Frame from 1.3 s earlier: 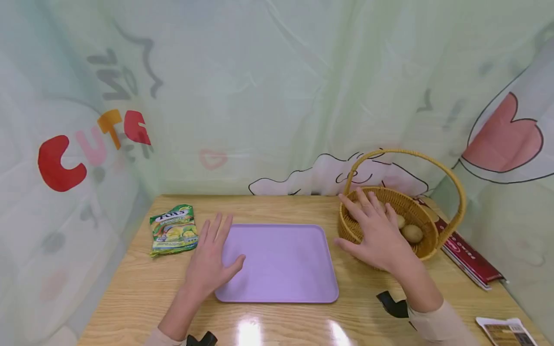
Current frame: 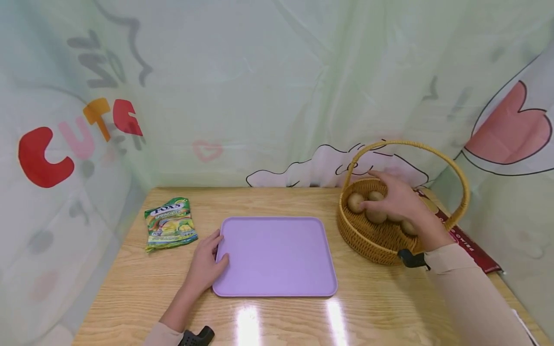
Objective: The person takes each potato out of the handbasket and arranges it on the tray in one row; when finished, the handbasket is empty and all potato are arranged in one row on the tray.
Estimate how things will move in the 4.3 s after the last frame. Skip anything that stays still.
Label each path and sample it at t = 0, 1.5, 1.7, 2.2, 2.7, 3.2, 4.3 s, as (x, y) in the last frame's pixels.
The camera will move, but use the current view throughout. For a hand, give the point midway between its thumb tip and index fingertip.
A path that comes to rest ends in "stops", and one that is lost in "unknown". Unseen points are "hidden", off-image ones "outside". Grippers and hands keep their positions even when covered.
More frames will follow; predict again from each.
large brown potato: (356, 203) (353, 204) (355, 203) (361, 196) (353, 197) (335, 202) (283, 217)
right hand: (377, 187) (362, 203) (364, 202) (373, 194) (365, 198) (347, 203) (294, 217)

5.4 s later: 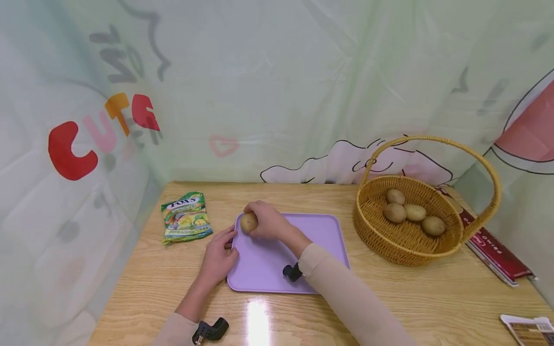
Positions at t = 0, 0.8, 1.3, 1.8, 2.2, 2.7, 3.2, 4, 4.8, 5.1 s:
round brown potato: (395, 212) (395, 212) (395, 212) (395, 212) (394, 211) (393, 210) (392, 215) (386, 207) (342, 204) (326, 207)
right hand: (260, 223) (276, 217) (315, 205) (358, 198) (387, 201) (398, 205) (401, 210) (394, 206) (354, 206) (338, 209)

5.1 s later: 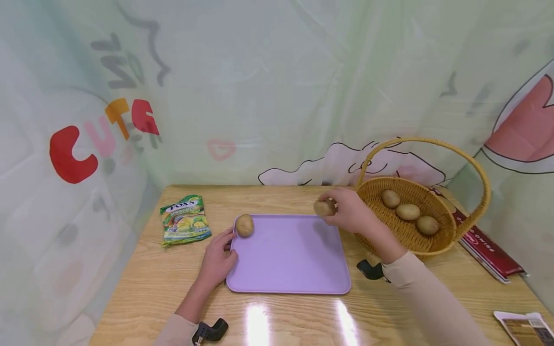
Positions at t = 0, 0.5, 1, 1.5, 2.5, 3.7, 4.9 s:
round brown potato: (323, 208) (298, 213) (274, 221) (263, 223) stops
right hand: (334, 210) (308, 214) (285, 221) (273, 224) (304, 215) (374, 188) (407, 187)

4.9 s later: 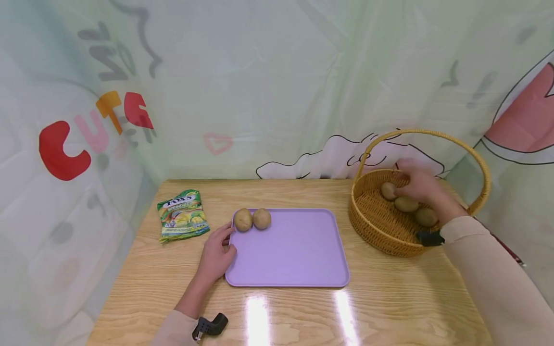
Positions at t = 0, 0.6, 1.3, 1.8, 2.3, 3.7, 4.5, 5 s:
pale yellowish potato: (407, 203) (405, 204) (402, 203) (403, 192) (387, 184) (309, 205) (281, 217) (280, 217)
right hand: (405, 180) (415, 201) (412, 209) (408, 187) (396, 186) (319, 206) (292, 217) (289, 216)

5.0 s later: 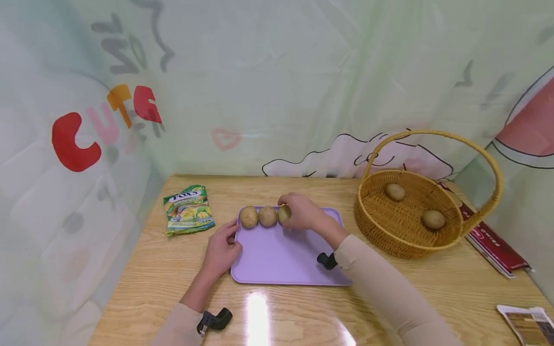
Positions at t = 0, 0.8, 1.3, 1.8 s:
right hand: (294, 214) (320, 193) (348, 184) (382, 176)

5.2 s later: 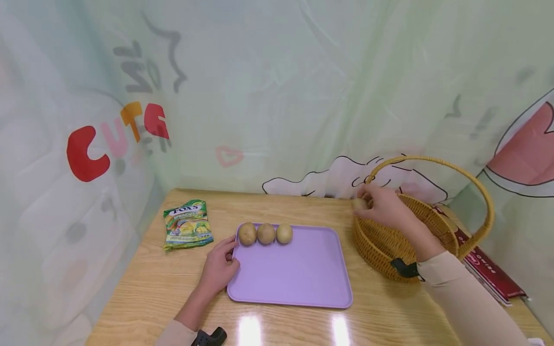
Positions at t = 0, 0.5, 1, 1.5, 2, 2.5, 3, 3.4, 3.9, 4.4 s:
small brown potato: (360, 206) (338, 213) (319, 223) (303, 231) stops
right hand: (368, 207) (347, 213) (329, 223) (313, 230) (310, 232) (315, 228) (344, 221) (375, 218) (408, 223) (424, 232)

